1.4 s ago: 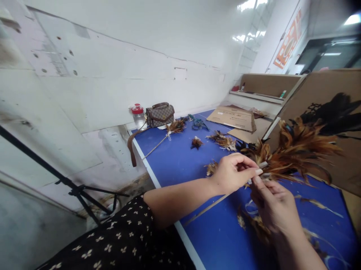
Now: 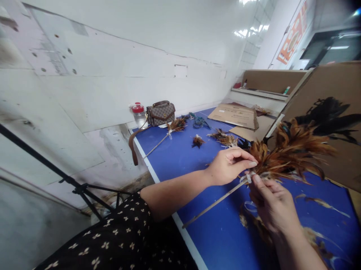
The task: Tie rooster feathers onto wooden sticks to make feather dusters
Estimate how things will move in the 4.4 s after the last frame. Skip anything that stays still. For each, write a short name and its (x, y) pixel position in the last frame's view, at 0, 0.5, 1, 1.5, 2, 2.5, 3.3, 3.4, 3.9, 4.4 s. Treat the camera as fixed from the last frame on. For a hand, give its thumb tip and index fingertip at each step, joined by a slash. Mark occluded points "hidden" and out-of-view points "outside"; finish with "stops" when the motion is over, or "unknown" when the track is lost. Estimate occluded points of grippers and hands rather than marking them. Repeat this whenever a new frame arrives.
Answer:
brown and black feather duster on a wooden stick: (282, 153) (279, 156) (277, 157) (284, 160) (284, 158) (284, 161) (276, 160) (276, 160) (273, 160) (269, 160)
left hand: (263, 167)/(255, 165) (249, 167)/(246, 167) (255, 181)/(246, 179) (245, 183)/(251, 170) (243, 173)/(245, 161) (242, 174)/(238, 176) (250, 163)/(240, 173) (253, 166)/(238, 177) (247, 164)/(235, 181) (248, 179)/(230, 182)
right hand: (253, 176)/(258, 190) (254, 175)/(260, 193) (253, 176)/(255, 188) (247, 173)/(253, 189) (246, 174)/(251, 189) (245, 173)/(250, 191) (242, 175)/(247, 192) (241, 176)/(245, 191) (238, 177)/(242, 190) (234, 182)/(240, 192)

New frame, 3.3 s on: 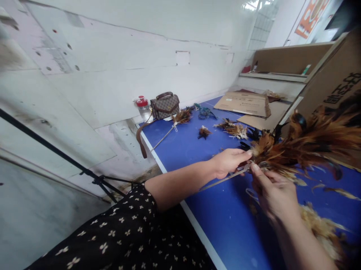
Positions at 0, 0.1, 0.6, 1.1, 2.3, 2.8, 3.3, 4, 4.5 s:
brown and black feather duster on a wooden stick: (293, 148) (292, 148) (289, 148) (284, 148) (277, 149) stops
left hand: (262, 152)/(250, 163) (265, 155)/(248, 167) (258, 153)/(245, 171) (260, 169)/(239, 172) (242, 171)/(249, 168) (241, 171)/(246, 173) (241, 167)/(240, 170) (255, 162)/(234, 166) (242, 158)/(232, 168)
right hand: (252, 165)/(258, 182) (251, 166)/(256, 182) (248, 166)/(253, 181) (243, 172)/(250, 182) (245, 169)/(250, 182) (245, 170)/(251, 183) (243, 168)/(249, 182) stops

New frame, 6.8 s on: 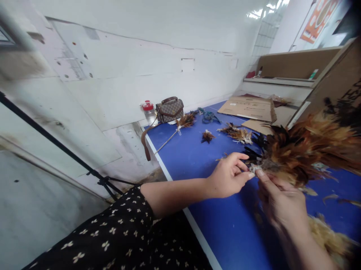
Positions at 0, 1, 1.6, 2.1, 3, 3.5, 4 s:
brown and black feather duster on a wooden stick: (302, 150) (293, 144) (295, 158) (294, 159) (301, 147) (298, 144) (298, 144)
left hand: (258, 176)/(249, 161) (256, 171)/(246, 173) (254, 172)/(251, 169) (249, 176)/(251, 173) (259, 172)/(250, 173) (260, 174)/(251, 168) (257, 176)/(247, 176)
right hand: (256, 172)/(263, 185) (256, 173)/(271, 193) (253, 175)/(261, 185) (245, 177)/(255, 180) (254, 175)/(254, 178) (256, 171)/(261, 183) (254, 175)/(255, 175)

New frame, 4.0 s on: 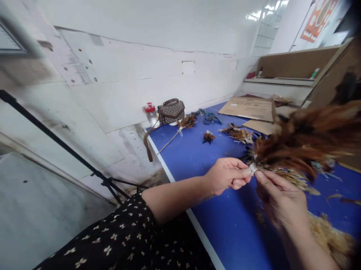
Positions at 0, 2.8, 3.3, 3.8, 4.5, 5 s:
brown and black feather duster on a wooden stick: (296, 143) (232, 117) (237, 111) (215, 101) (204, 95) (239, 122)
metal scissors: hidden hidden hidden (256, 224) (275, 236) outside
left hand: (257, 174)/(247, 175) (215, 150)/(212, 162) (214, 149)/(217, 158) (196, 144)/(201, 146) (190, 142)/(194, 146) (214, 159)/(220, 167)

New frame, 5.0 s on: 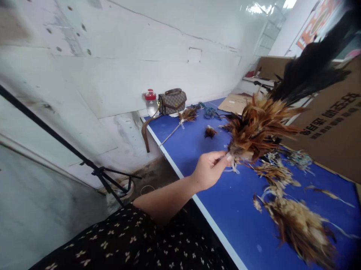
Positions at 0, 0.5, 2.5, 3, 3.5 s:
brown and black feather duster on a wooden stick: (259, 124) (300, 161) (325, 233) (309, 202) (285, 172)
metal scissors: (306, 244) outside stops
left hand: (233, 156)/(232, 163) (268, 187)/(258, 198) (289, 237)/(261, 234) (252, 207)/(258, 206) (252, 190)/(247, 199)

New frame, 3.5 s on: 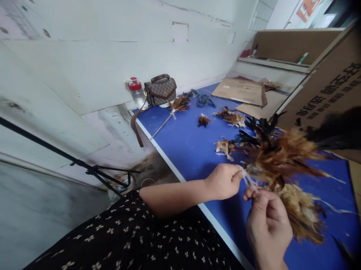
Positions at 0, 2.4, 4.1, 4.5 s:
brown and black feather duster on a wooden stick: (279, 156) (297, 200) (283, 190) (281, 193)
left hand: (246, 177)/(241, 186) (256, 203)/(254, 201) (253, 211)/(243, 209) (244, 208)/(244, 208)
right hand: (258, 193)/(252, 196) (262, 203)/(265, 208) (259, 220)/(270, 212) (247, 218)/(243, 205)

